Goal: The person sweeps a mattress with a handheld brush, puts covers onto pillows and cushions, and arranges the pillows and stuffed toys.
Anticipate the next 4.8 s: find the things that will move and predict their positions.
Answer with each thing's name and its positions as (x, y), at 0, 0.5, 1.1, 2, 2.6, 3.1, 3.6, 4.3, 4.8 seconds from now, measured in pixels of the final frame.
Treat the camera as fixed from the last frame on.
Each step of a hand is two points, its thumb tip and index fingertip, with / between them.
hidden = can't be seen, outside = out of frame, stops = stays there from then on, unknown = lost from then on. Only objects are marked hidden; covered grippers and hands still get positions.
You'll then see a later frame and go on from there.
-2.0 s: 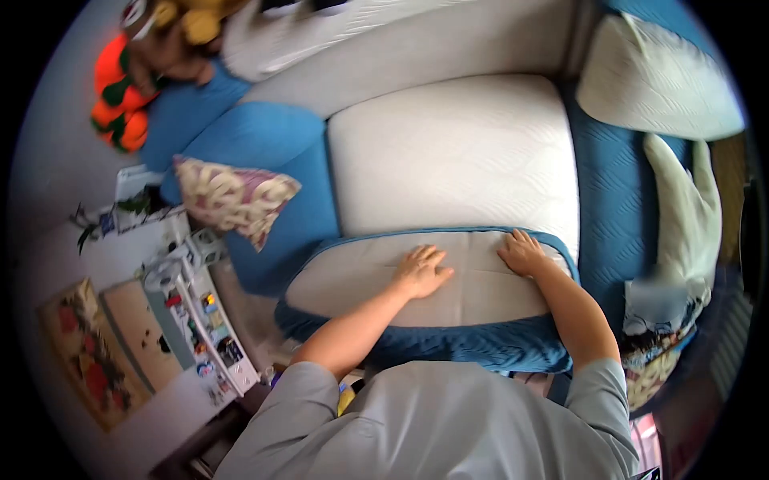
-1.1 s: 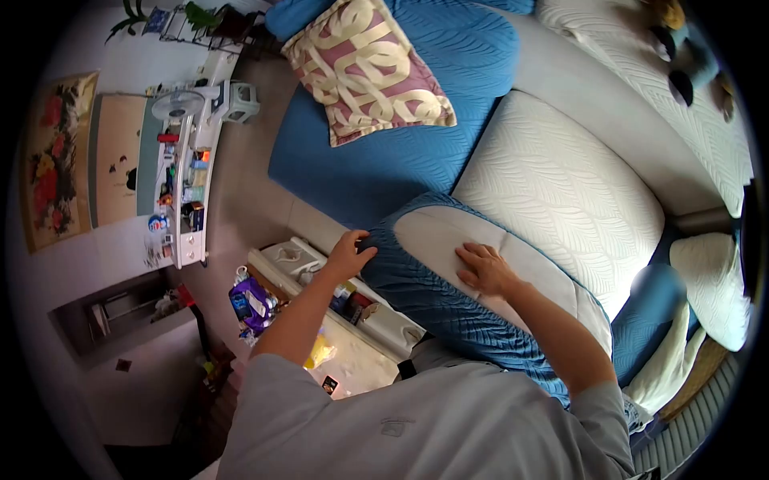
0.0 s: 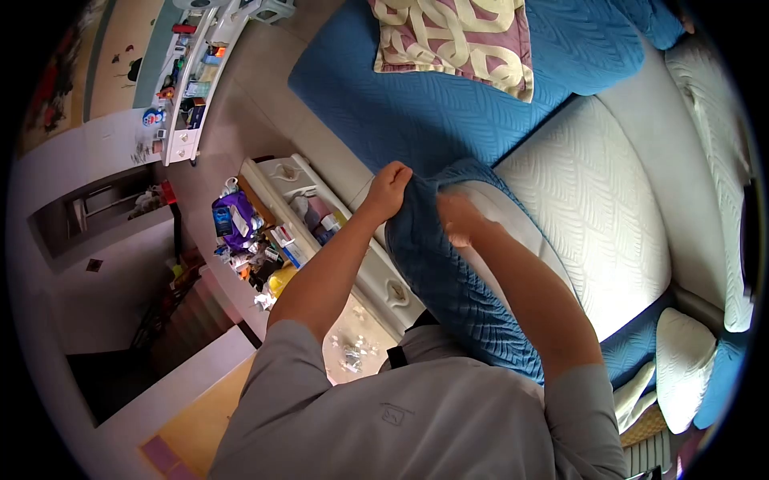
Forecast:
long cushion with blue quilted cover: (478, 270) (493, 274) (512, 286) (520, 290) (553, 325) (556, 353) (558, 368) (552, 349) (547, 335)
left hand: (410, 169)/(410, 177) (451, 186)/(448, 187) (499, 171)/(487, 167) (496, 208)/(496, 197) (505, 218)/(496, 214) (526, 337)/(523, 321) (546, 354)/(538, 338) (513, 255)/(499, 241) (474, 205)/(452, 180)
right hand: (445, 224)/(436, 213) (488, 258)/(487, 258) (486, 288)/(489, 288) (489, 263)/(486, 263) (527, 326)/(529, 313) (564, 386)/(564, 383) (567, 398)/(569, 394) (586, 387)/(582, 389) (585, 385)/(583, 379)

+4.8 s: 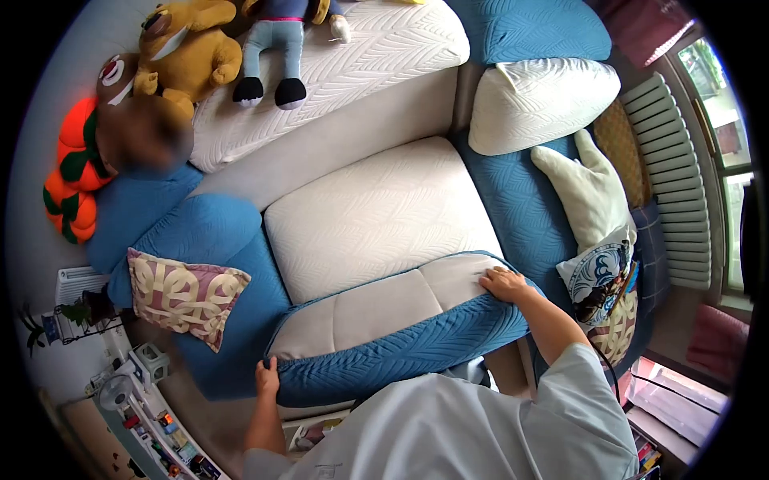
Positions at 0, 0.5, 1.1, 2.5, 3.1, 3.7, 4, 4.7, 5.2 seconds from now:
long cushion with blue quilted cover: (396, 330) (402, 333) (404, 321) (426, 277) (391, 232) (413, 229) (423, 230) (427, 226) (420, 229)
left hand: (274, 358)/(263, 361) (262, 366)/(266, 366) (252, 335)/(242, 333) (283, 290)/(269, 273) (348, 271)/(327, 253) (343, 266)/(322, 248) (337, 265)/(316, 246) (319, 263)/(305, 248) (322, 266)/(307, 248)
right hand: (482, 281)/(486, 277) (521, 281)/(530, 279) (514, 263)/(518, 250) (504, 224)/(516, 207) (438, 223)/(453, 197) (496, 263)/(503, 258) (495, 253)/(488, 250) (510, 234)/(501, 228) (491, 230)/(484, 233)

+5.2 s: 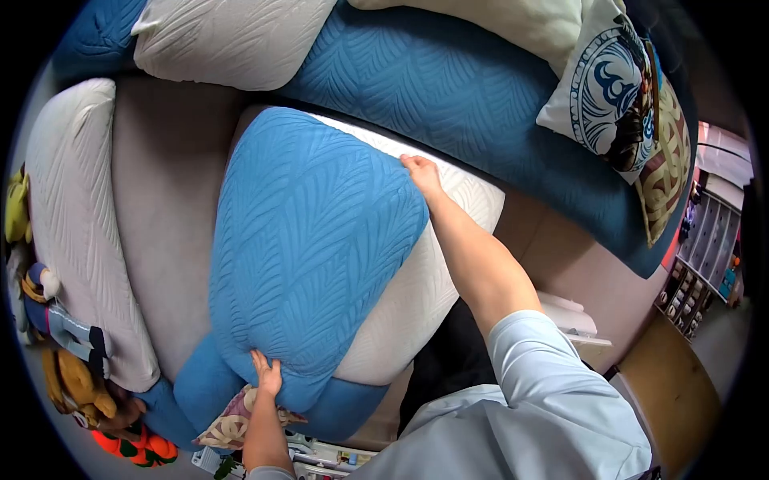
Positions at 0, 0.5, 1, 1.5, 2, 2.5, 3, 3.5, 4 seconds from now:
long cushion with blue quilted cover: (310, 246) (297, 249) (260, 313) hidden hidden hidden hidden hidden hidden
left hand: (275, 358)/(256, 349) (275, 358)/(255, 348) (206, 358)/(204, 346) unknown
right hand: (394, 158)/(391, 166) (368, 143)/(355, 161) (282, 280)/(283, 267) unknown

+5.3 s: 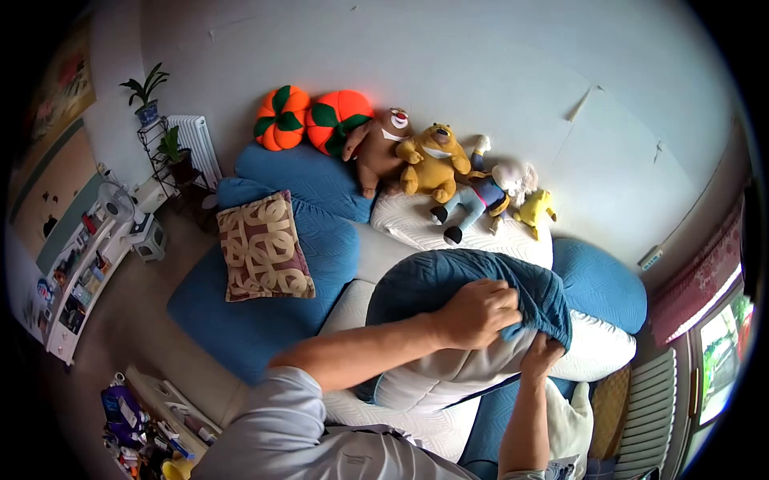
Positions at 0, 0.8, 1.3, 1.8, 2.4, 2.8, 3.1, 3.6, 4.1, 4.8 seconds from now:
long cushion with blue quilted cover: (454, 324) (492, 335) (479, 327) (481, 324) (511, 326) (436, 364) (405, 372) stops
left hand: (497, 322)/(513, 314) (500, 329)/(528, 273) (500, 313)/(521, 280) (424, 278)/(423, 235) (531, 322)/(530, 311) (481, 428)/(483, 414) (396, 400)/(402, 378) (385, 394)/(380, 367) (382, 395)/(377, 373) (350, 366)/(345, 343)
right hand: (541, 326)/(538, 319) (531, 332)/(552, 314) (554, 325)/(568, 301) (557, 338)/(566, 318) (541, 364)/(529, 348) (493, 400)/(479, 396) (473, 435)/(475, 439) (419, 385)/(436, 367) (420, 383)/(437, 369) (447, 376)/(462, 365)

